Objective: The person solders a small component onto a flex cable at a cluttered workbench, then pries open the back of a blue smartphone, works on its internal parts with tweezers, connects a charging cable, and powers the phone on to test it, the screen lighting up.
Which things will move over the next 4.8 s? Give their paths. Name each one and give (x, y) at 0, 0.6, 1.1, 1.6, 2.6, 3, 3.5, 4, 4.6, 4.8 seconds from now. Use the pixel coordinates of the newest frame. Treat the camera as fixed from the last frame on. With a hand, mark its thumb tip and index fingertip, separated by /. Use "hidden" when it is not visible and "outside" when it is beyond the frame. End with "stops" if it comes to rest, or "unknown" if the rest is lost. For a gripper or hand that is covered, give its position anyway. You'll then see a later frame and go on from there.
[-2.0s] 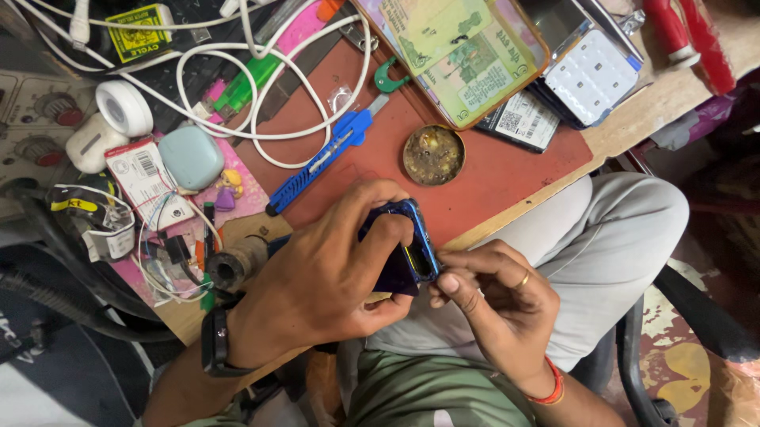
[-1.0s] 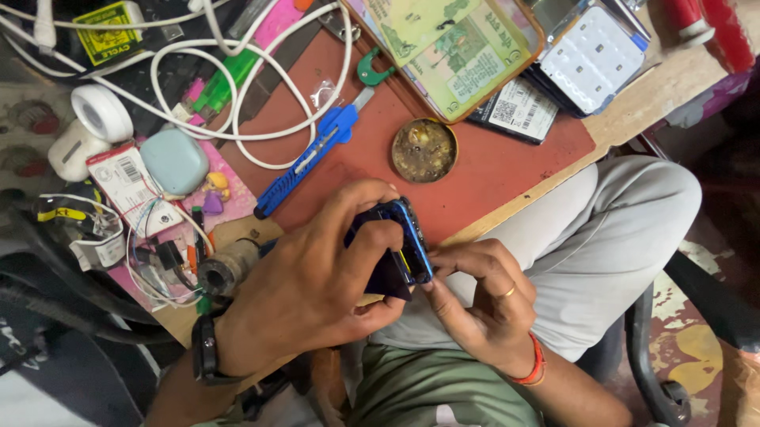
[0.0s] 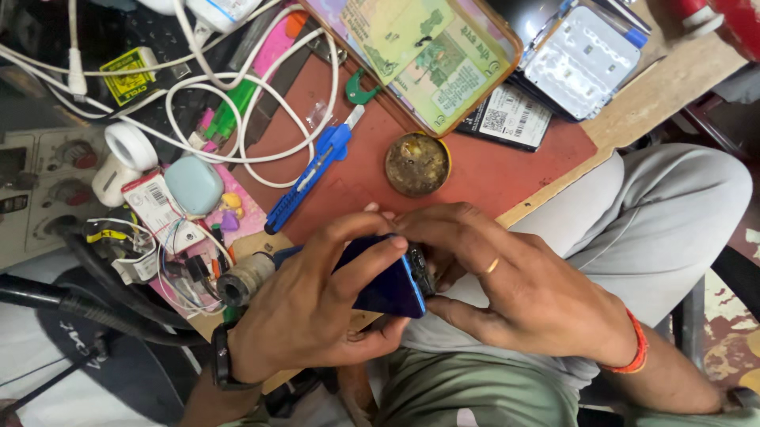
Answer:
blue smartphone: (387, 278) (385, 279) (389, 276) (388, 273) (390, 273) (389, 274) (388, 285) (391, 294) (391, 300) (392, 301)
left hand: (407, 320)/(398, 237) (402, 317)/(387, 244) (403, 315)/(388, 249) (403, 311)/(381, 250) (405, 311)/(384, 249) (400, 313)/(388, 252) (400, 323)/(384, 268) (401, 332)/(376, 283) (402, 333)/(370, 286) (406, 332)/(368, 285)
right hand: (434, 308)/(410, 228) (433, 314)/(400, 238) (434, 317)/(402, 230) (433, 316)/(395, 225) (435, 310)/(409, 228) (435, 317)/(402, 220) (448, 329)/(405, 233) (434, 344)/(413, 247) (427, 339)/(408, 252) (428, 342)/(411, 256)

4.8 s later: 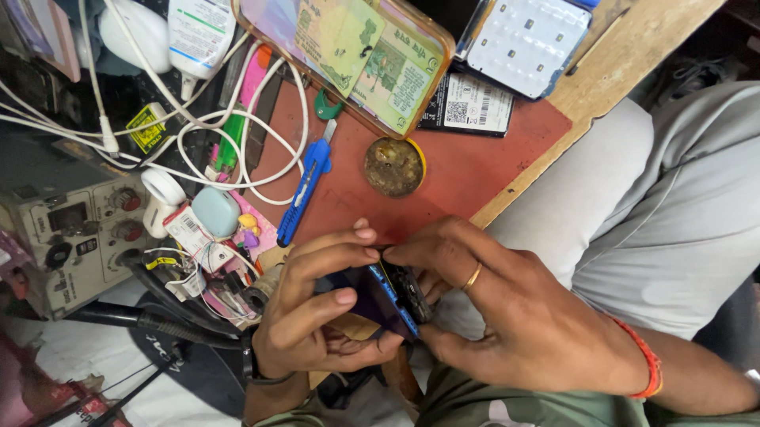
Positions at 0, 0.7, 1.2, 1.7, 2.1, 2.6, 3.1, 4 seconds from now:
blue smartphone: (385, 300) (360, 321) (357, 339) (352, 332) (351, 330) (364, 322) (349, 349) (384, 342)
left hand: (411, 327)/(348, 289) (391, 367)/(309, 306) (386, 382)/(308, 322) (392, 367)/(309, 319) (386, 366)/(318, 318) (379, 379)/(294, 306) (366, 412)/(279, 333) (365, 421)/(270, 357)
right hand: (430, 337)/(396, 255) (415, 375)/(380, 281) (396, 396)/(369, 319) (399, 372)/(379, 338) (421, 330)/(387, 280) (445, 316)/(425, 270) (415, 373)/(401, 339) (473, 297)/(476, 236)

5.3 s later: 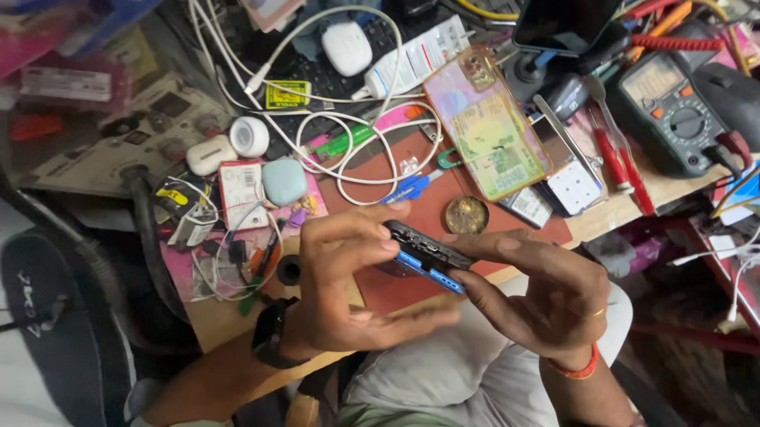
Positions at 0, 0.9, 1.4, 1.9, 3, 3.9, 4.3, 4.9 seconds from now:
blue smartphone: (422, 256) (408, 332) (412, 341) (408, 338) (413, 335) (406, 311) (402, 325) (413, 302)
left hand: (454, 312)/(386, 240) (355, 315)/(388, 310) (370, 341)/(391, 326) (377, 337)/(389, 312) (388, 335)/(395, 314) (375, 332)/(377, 297) (368, 343)/(367, 321) (424, 273)/(431, 244)
right hand: (455, 276)/(515, 241) (453, 320)/(496, 299) (454, 328)/(509, 309) (449, 334)/(452, 302) (448, 322)/(438, 293) (458, 323)/(449, 287) (428, 336)/(445, 308) (460, 326)/(448, 313)

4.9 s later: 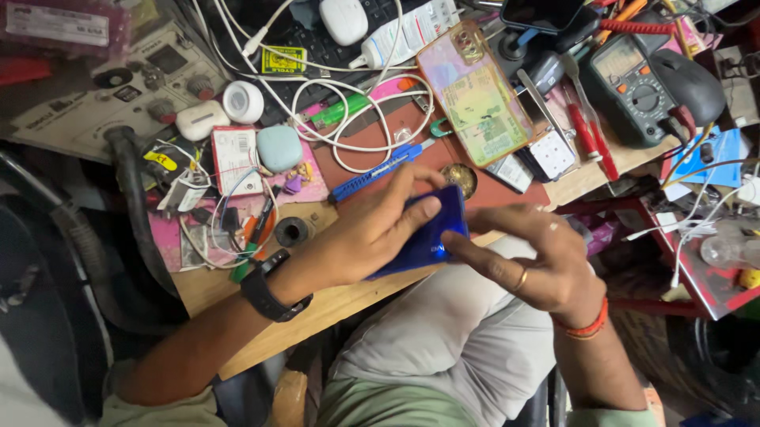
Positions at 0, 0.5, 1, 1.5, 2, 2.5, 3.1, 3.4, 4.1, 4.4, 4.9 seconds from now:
blue smartphone: (422, 235) (435, 251) (426, 243) (426, 241) (441, 265) (401, 260) (389, 253) (349, 241) (353, 242) (365, 287) (359, 273)
left hand: (431, 208)/(434, 187) (414, 271)/(424, 240) (408, 262)/(417, 229) (409, 258)/(414, 230) (426, 275)/(430, 255) (422, 313)/(420, 286) (368, 259)/(364, 238) (365, 253)/(333, 210) (332, 234)/(277, 205) (322, 273)/(311, 193) (322, 251)/(368, 200)
right hand: (465, 253)/(458, 236) (461, 261)/(478, 235) (440, 257)/(451, 235) (438, 257)/(450, 234) (450, 287)/(467, 251) (420, 301)/(435, 268) (409, 270)/(425, 240) (384, 252)/(397, 224) (382, 262)/(392, 238) (405, 331)/(425, 323) (374, 354)/(394, 339)

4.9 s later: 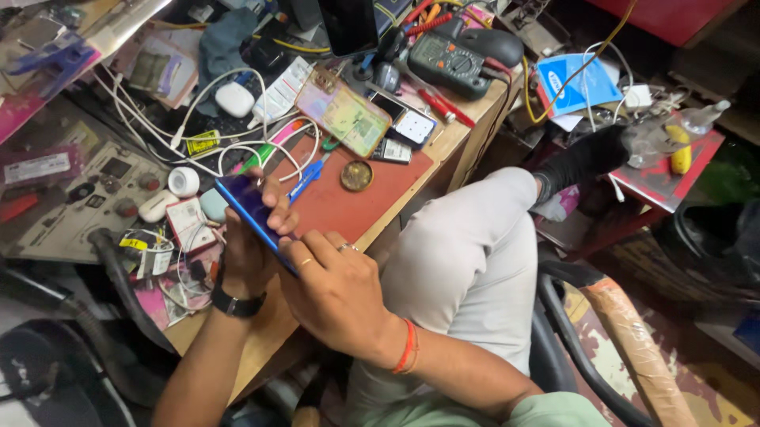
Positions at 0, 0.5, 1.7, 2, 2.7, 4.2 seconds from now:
blue smartphone: (256, 218) (283, 210) (329, 227) (255, 282) (206, 217) (242, 192)
white charging cable: (226, 75) (226, 75) (226, 75) (226, 75) (263, 64) (350, 168)
left hand: (228, 214)/(258, 177) (296, 215)/(287, 200) (291, 242)/(264, 219) (297, 264)/(283, 229) (241, 227)/(238, 196) (271, 204)/(274, 195)
right hand: (287, 271)/(287, 246) (312, 209)/(308, 185) (386, 214)/(397, 204) (322, 266)/(330, 240) (155, 109)/(138, 98) (319, 218)/(314, 220)

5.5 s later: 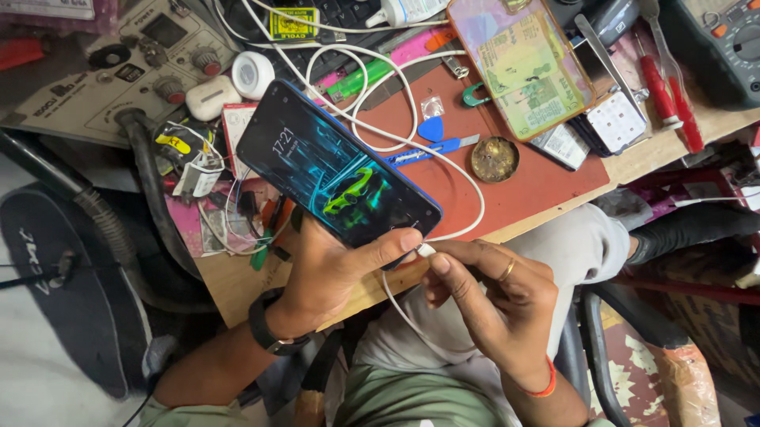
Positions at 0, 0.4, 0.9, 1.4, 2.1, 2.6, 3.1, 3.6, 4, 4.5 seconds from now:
blue smartphone: (337, 173) (333, 175) (350, 181) (394, 195) (416, 194) (419, 193) (426, 201) (431, 210) (425, 220) (464, 207)
white charging cable: (473, 187) (473, 189) (473, 191) (429, 328) (425, 330) (424, 332) (422, 336) (418, 344) (418, 354) (383, 216)
left hand: (412, 238)/(401, 212) (409, 238)/(400, 214) (422, 250)/(413, 221) (449, 275)/(443, 243) (449, 276)/(449, 236) (450, 280)/(450, 248) (450, 286)/(443, 248) (446, 299)/(442, 256) (450, 319)/(441, 267) outside/(506, 313)
right hand: (442, 260)/(433, 250) (439, 257)/(430, 247) (448, 267)/(440, 262) (477, 253)/(471, 239) (494, 251)/(486, 228) (502, 253)/(496, 229) (494, 258)/(491, 236) (498, 270)/(495, 247) (492, 283)/(490, 260) (540, 303)/(539, 269)

